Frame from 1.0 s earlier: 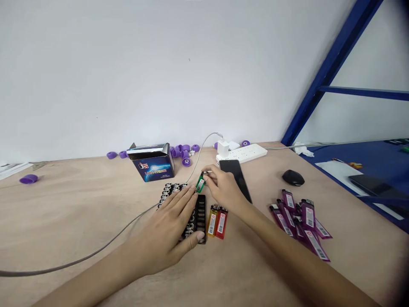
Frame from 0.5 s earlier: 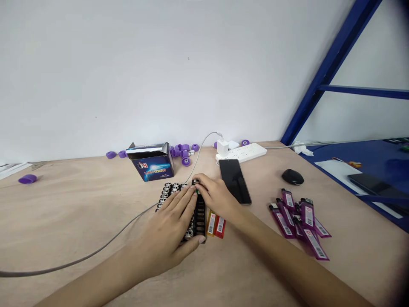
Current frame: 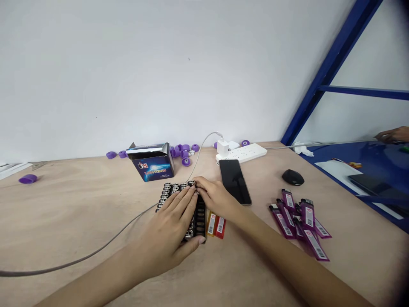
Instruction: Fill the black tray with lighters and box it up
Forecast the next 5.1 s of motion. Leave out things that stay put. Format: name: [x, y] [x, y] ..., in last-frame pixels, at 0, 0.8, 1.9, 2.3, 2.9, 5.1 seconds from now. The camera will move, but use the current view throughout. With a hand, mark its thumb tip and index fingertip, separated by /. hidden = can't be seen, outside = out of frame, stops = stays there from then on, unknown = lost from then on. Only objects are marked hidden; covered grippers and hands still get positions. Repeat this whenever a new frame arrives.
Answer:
left hand: [203, 236]/[202, 195] [201, 233]/[203, 194] outside outside outside outside
right hand: [199, 188]/[188, 185] [199, 192]/[191, 190] [275, 210]/[276, 194] [266, 235]/[264, 214] [255, 258]/[247, 252] [182, 290]/[162, 287]

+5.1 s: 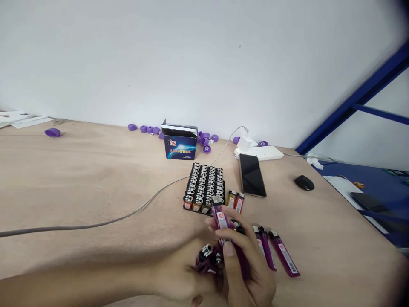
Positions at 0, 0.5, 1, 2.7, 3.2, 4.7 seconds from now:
purple lighter: [221, 223] [242, 224] hidden [231, 208] [229, 209] hidden
purple lighter: [240, 247] [258, 249] [225, 254] hidden [251, 229] [231, 201]
left hand: [219, 283]/[223, 276] [220, 249]/[210, 259] [218, 241]/[206, 238] [220, 277]/[208, 260] [228, 264]/[212, 258] [221, 232]/[217, 244]
right hand: [229, 242]/[216, 236] [244, 242]/[262, 226] [210, 247]/[205, 230] [231, 206]/[229, 199] [234, 213]/[233, 201] [238, 200]/[231, 204]

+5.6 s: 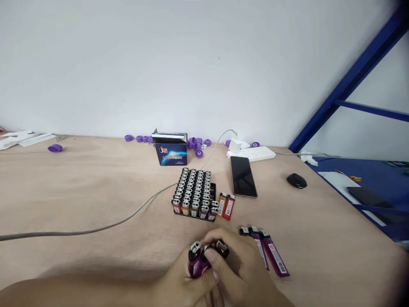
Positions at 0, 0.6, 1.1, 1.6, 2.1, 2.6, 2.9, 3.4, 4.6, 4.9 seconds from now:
purple lighter: hidden [198, 239] [199, 239] [205, 246] [208, 253] [235, 230] [239, 200] [219, 195] hidden hidden
purple lighter: [219, 250] [211, 238] [212, 234] [242, 229] [231, 247] [251, 222] [260, 209] [233, 204] [238, 207] [235, 199]
purple lighter: [194, 258] [189, 243] [190, 242] [195, 244] [200, 246] [212, 271] [209, 279] [204, 240] [211, 236] [212, 238]
left hand: [222, 275]/[227, 259] [213, 240]/[221, 252] [216, 241]/[220, 267] [221, 252]/[221, 278] [232, 280]/[217, 285] [230, 292]/[220, 301] [213, 293]/[220, 295] [207, 243]/[211, 203] [210, 240]/[213, 196] [208, 244]/[212, 198]
right hand: [209, 249]/[204, 249] [215, 231]/[207, 218] [217, 225]/[209, 224] [226, 222]/[225, 229] [208, 249]/[207, 247] [244, 216]/[239, 223] [242, 199]/[243, 198] [221, 195]/[217, 197] [234, 190]/[225, 186] [231, 197]/[226, 190]

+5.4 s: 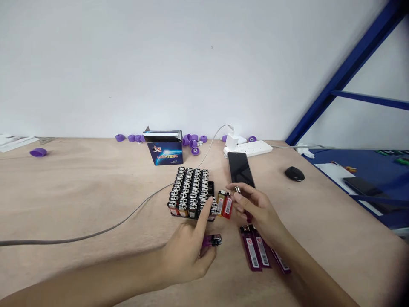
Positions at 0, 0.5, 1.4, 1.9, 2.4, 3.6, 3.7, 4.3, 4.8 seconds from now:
purple lighter: [245, 207] [231, 193] [216, 194] hidden hidden hidden hidden hidden hidden
purple lighter: [212, 241] [209, 237] [210, 236] [210, 252] [208, 256] [223, 185] [218, 186] [213, 190] hidden
left hand: [207, 245]/[212, 197] [205, 238]/[210, 198] [205, 234]/[214, 198] [210, 246]/[218, 218] [201, 240]/[218, 270] [218, 225]/[220, 201] [218, 225]/[220, 201] [217, 223]/[223, 201] [217, 230]/[224, 207]
right hand: [233, 191]/[226, 187] [228, 181]/[224, 183] [215, 193]/[212, 196] [229, 192]/[219, 193] [205, 264]/[201, 264] [226, 178]/[228, 187] [221, 178]/[223, 187] [216, 192]/[215, 198] [244, 209]/[238, 195]

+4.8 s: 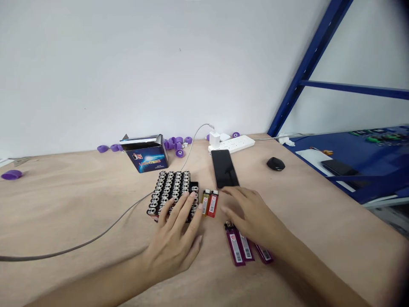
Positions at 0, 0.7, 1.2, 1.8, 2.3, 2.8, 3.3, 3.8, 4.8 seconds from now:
purple lighter: [264, 252] [250, 249] [243, 255] [211, 264] [231, 212] [197, 179] [197, 180] hidden hidden
purple lighter: [246, 246] [240, 245] [235, 250] [201, 263] [206, 261] [197, 234] [200, 231] [200, 231] [203, 166]
purple lighter: [235, 245] [231, 244] [227, 247] [189, 265] [193, 270] [190, 251] [196, 246] [195, 247] [182, 225]
left hand: [200, 230]/[204, 207] [205, 275]/[218, 271] [210, 270]/[217, 264] [214, 249]/[229, 238] [220, 272]/[230, 282] [189, 217]/[193, 225] [193, 217]/[195, 224] [190, 222]/[199, 222] [179, 213]/[197, 185]
right hand: [226, 205]/[220, 192] [230, 259]/[225, 218] [228, 254]/[217, 222] [191, 291]/[194, 230] [227, 193]/[229, 203] [199, 173]/[202, 178] [198, 181]/[198, 183] [208, 185]/[202, 192] [209, 158]/[209, 165]

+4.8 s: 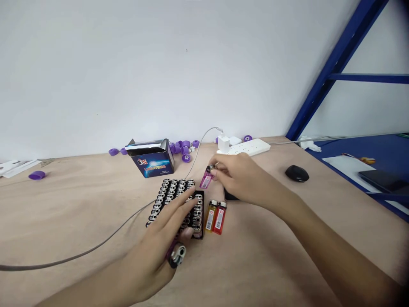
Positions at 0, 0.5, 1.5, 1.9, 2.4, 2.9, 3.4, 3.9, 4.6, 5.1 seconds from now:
purple lighter: [207, 178] [200, 190] hidden hidden hidden hidden hidden hidden hidden hidden
purple lighter: [176, 254] [187, 261] [155, 243] [209, 167] [203, 190] [200, 188] [200, 190] hidden hidden hidden
yellow and red lighter pair: [215, 217] [215, 217] [215, 217] [215, 217] [215, 217] [215, 217] [215, 217] [213, 221] [217, 221] [209, 256]
left hand: [177, 233]/[198, 202] [180, 235]/[207, 210] [190, 236]/[195, 267] [192, 236]/[201, 205] [198, 233]/[206, 203] [198, 232]/[206, 203] [198, 231]/[206, 202] [195, 235]/[205, 205] [193, 241]/[202, 207] outside/[201, 230]
right hand: [214, 169]/[214, 176] [202, 188]/[205, 193] [153, 259]/[149, 254] [213, 155]/[208, 160] [205, 180]/[203, 187] [203, 185]/[200, 189] [206, 191]/[201, 197] [215, 207]/[208, 193] [215, 232]/[208, 200] [203, 272]/[205, 249]

